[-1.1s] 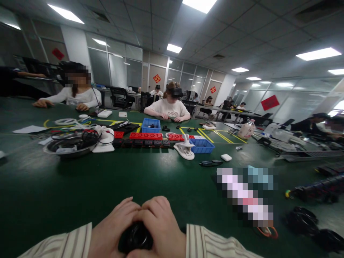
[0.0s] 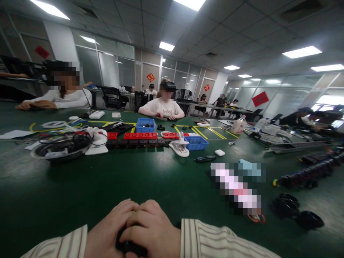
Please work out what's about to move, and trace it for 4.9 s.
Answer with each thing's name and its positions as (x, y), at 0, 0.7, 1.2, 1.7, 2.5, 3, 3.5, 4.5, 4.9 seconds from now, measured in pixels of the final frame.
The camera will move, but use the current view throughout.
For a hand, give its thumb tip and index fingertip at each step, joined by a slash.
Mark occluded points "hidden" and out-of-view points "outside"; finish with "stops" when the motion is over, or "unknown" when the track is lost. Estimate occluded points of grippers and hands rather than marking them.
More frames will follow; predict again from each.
black round plastic fitting: (131, 242) (135, 235) (129, 238) (133, 236) (133, 242) (127, 243) (133, 239) (134, 235) (128, 246)
left hand: (132, 256)/(142, 231) outside/(138, 227) outside/(142, 230) outside/(138, 228) outside/(146, 213) outside/(137, 235) outside/(142, 211) outside/(140, 225) outside/(139, 235)
right hand: outside/(121, 242) outside/(135, 219) outside outside/(135, 223) outside/(124, 224) (126, 254)/(114, 250) (130, 248)/(130, 214) outside/(133, 221) outside/(120, 255)

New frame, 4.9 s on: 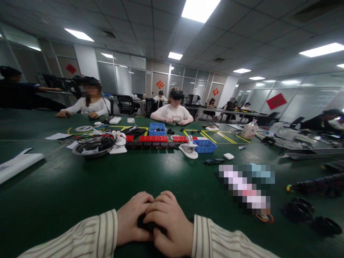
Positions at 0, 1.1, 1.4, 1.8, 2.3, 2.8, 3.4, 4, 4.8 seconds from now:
black round plastic fitting: (149, 224) (150, 231) (154, 221) (148, 227) (153, 223) (148, 220) (153, 219) (153, 225) (150, 225)
left hand: (151, 237)/(156, 219) (152, 249)/(163, 210) (155, 250)/(161, 213) (149, 241)/(158, 223) (157, 245)/(158, 211) (153, 241)/(158, 216) (152, 236)/(157, 213) (154, 247)/(160, 203) (153, 242)/(161, 210)
right hand: (155, 234)/(145, 226) (153, 243)/(142, 230) (145, 244)/(150, 211) (155, 238)/(146, 233) (146, 241)/(148, 212) (149, 244)/(144, 237) (145, 228)/(148, 209) (149, 252)/(142, 214) (151, 242)/(145, 227)

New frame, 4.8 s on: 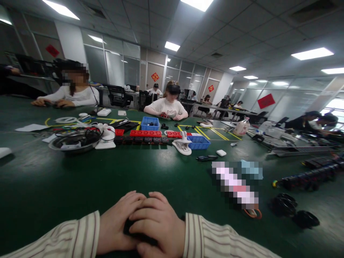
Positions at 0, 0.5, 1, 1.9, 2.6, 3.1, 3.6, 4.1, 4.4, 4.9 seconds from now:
black round plastic fitting: (137, 229) (140, 222) (141, 223) (140, 226) (137, 229) (142, 225) (139, 227) (142, 224) (141, 225) (142, 231)
left hand: (140, 245)/(150, 210) (138, 236)/(145, 216) (141, 245)/(151, 204) (139, 248)/(152, 205) (134, 239)/(148, 224) outside/(151, 205) (137, 238)/(149, 219) (142, 254)/(150, 208) (142, 241)/(148, 219) (140, 255)/(151, 209)
right hand: (136, 251)/(130, 234) (134, 234)/(137, 214) (142, 238)/(135, 211) (143, 238)/(130, 218) (141, 241)/(134, 233) (135, 247)/(138, 210) (131, 243)/(135, 219) (134, 253)/(138, 211) (129, 243)/(138, 216) (141, 249)/(133, 223)

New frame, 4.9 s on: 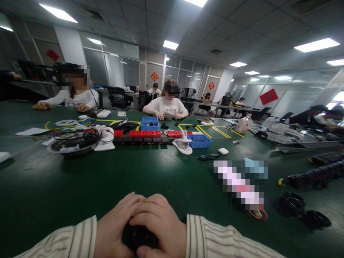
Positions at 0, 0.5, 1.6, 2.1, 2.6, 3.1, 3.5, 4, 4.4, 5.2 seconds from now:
black round plastic fitting: (140, 237) (138, 230) (140, 228) (136, 232) (139, 231) (140, 231) (139, 232) (139, 239) (138, 233) (137, 234)
left hand: outside/(150, 211) (133, 244)/(145, 225) (141, 257)/(150, 207) (142, 247)/(149, 224) (143, 250)/(146, 223) (141, 256)/(150, 206) (142, 251)/(148, 225) outside/(152, 212) (140, 250)/(149, 226) outside/(145, 224)
right hand: outside/(129, 229) (133, 244)/(134, 227) outside/(134, 216) (130, 251)/(129, 231) outside/(142, 222) (142, 250)/(132, 219) (122, 257)/(138, 221) outside/(128, 224) (129, 251)/(135, 223) (124, 252)/(134, 233)

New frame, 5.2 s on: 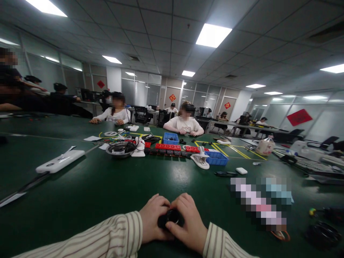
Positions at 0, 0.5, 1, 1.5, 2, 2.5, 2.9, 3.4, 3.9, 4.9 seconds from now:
black round plastic fitting: (170, 219) (173, 219) (169, 225) (171, 222) (168, 226) (171, 222) (167, 226) (170, 222) stops
left hand: (172, 242)/(174, 217) (174, 244)/(172, 210) (168, 243)/(176, 223) (171, 251)/(172, 212) (166, 236)/(173, 224) (174, 240)/(172, 219) (167, 241)/(174, 225) (172, 238)/(171, 221) (169, 243)/(176, 211) (173, 247)/(175, 213)
right hand: (167, 221)/(170, 214) (173, 231)/(172, 200) (175, 233)/(166, 225) (168, 236)/(171, 208) (173, 236)/(166, 226) (170, 233)/(171, 213) (174, 231)/(167, 226) (168, 233)/(170, 214) (175, 234)/(168, 207) (173, 237)/(171, 211)

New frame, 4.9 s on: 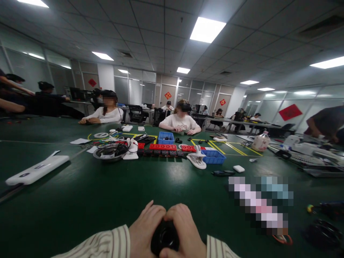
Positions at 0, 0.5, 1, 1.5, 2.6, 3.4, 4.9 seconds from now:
left hand: outside/(169, 223) outside/(166, 236) outside/(168, 227) outside/(173, 223) outside/(170, 223) outside/(171, 219) outside/(170, 238)
right hand: outside/(164, 223) (160, 252)/(156, 239) (160, 254)/(166, 227) (166, 253)/(155, 233) outside/(164, 221) (166, 250)/(158, 229) outside/(158, 234)

